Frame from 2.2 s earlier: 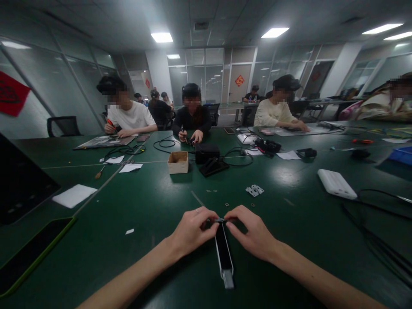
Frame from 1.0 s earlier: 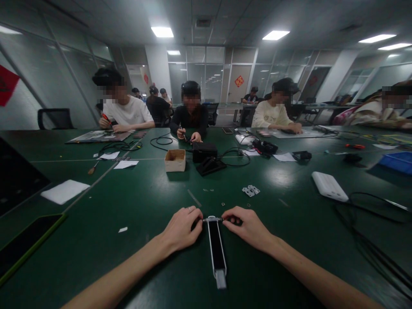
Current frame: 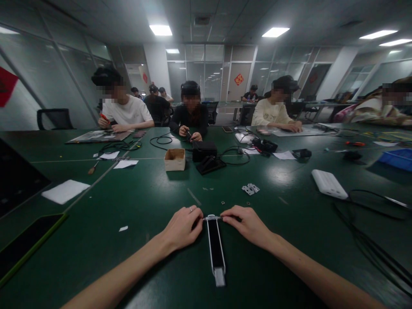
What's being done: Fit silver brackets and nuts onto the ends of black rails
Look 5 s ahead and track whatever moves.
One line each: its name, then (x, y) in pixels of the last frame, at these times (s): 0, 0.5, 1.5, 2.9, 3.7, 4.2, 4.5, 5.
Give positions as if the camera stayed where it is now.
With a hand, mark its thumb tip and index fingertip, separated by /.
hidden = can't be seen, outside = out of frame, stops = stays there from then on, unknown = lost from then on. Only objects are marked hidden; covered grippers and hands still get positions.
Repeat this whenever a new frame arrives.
black rail with silver frame: (216, 249) (212, 250) (215, 251) (200, 257) (213, 252) (216, 252) (216, 252) (216, 248)
right hand: (225, 219)/(219, 219) (224, 220)/(219, 222) (223, 215)/(224, 215) (228, 234)/(222, 239) (223, 220)/(219, 221) (226, 216)/(223, 213) (249, 189)/(249, 184) (250, 187)/(248, 187)

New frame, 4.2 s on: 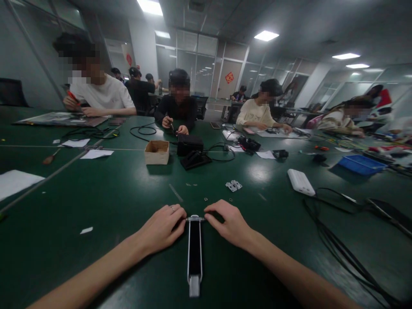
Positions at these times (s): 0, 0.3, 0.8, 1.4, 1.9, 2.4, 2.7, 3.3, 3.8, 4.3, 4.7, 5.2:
silver bracket: (231, 186) (231, 186) (229, 188) (184, 230) (173, 223) (174, 225) (174, 225) (173, 228) (175, 229) (177, 229) hidden hidden
left hand: (184, 220)/(184, 224) (184, 221)/(184, 224) (182, 220)/(182, 222) (188, 234)/(185, 220) (173, 227)/(173, 218) (176, 230)/(182, 218) (177, 229)/(183, 219) (176, 230)/(184, 222) (179, 226)/(185, 218) (180, 224)/(186, 220) (177, 222)/(180, 220) (175, 224)/(176, 222)
right hand: (208, 213)/(205, 211) (233, 185)/(233, 181) (234, 184)/(231, 184) (194, 221)/(192, 224) (205, 218)/(201, 217) (204, 218)/(200, 220) (203, 218)/(199, 220) (203, 219)/(199, 221) (204, 219)/(200, 221) (201, 220)/(199, 223) (208, 212)/(207, 208) (234, 188)/(235, 190)

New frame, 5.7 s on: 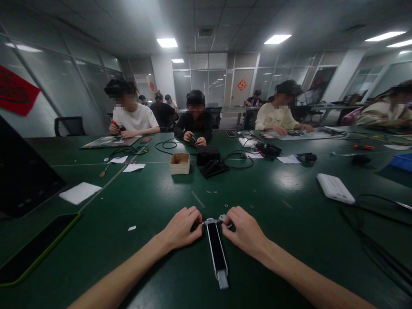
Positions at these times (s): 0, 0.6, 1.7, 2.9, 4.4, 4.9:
right hand: (226, 223)/(227, 226) (224, 225)/(223, 225) (256, 200)/(249, 199) (251, 208)/(245, 208) (223, 222)/(220, 223) (230, 212)/(224, 210)

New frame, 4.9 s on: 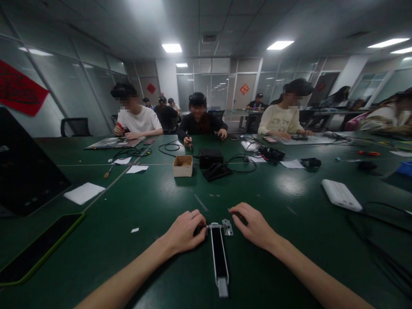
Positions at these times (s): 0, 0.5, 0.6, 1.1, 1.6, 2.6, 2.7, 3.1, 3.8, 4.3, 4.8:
left hand: (204, 230)/(205, 228) (205, 228)/(204, 226) (205, 228)/(204, 224) (216, 246)/(208, 240) (213, 238)/(211, 238) (202, 230)/(203, 227) (202, 230)/(204, 227) (203, 230)/(205, 227) (201, 230)/(205, 229) (204, 231)/(206, 231) (205, 232)/(207, 227)
right hand: (234, 217)/(227, 214) (235, 213)/(232, 215) (234, 213)/(231, 215) (218, 243)/(217, 245) (219, 241)/(216, 240) (231, 226)/(227, 225) (232, 225)/(229, 225) (228, 229)/(225, 229) stops

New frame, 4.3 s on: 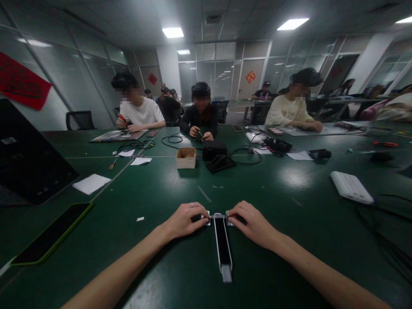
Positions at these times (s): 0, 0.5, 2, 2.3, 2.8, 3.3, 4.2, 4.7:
right hand: (231, 219)/(228, 218) (230, 219)/(228, 217) (231, 218)/(230, 217) (231, 218)/(228, 216) (231, 219)/(229, 217) (240, 210)/(237, 208) (251, 209)/(249, 208) (235, 218)/(231, 218)

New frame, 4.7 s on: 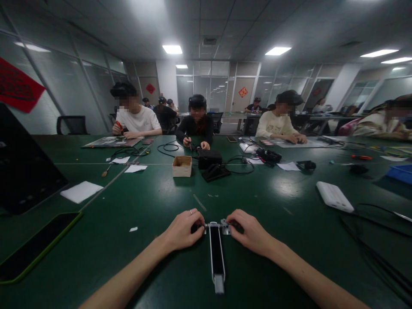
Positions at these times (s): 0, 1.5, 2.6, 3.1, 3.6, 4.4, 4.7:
left hand: (203, 228)/(204, 226) (203, 228)/(204, 227) (203, 228)/(204, 227) (203, 228)/(204, 226) (203, 227)/(204, 226) (217, 238)/(219, 235) (212, 232)/(217, 229)
right hand: (231, 227)/(227, 227) (227, 228)/(224, 226) (229, 224)/(224, 224) (233, 224)/(227, 225) (248, 210)/(240, 210) (225, 232)/(222, 234) (226, 232)/(223, 235)

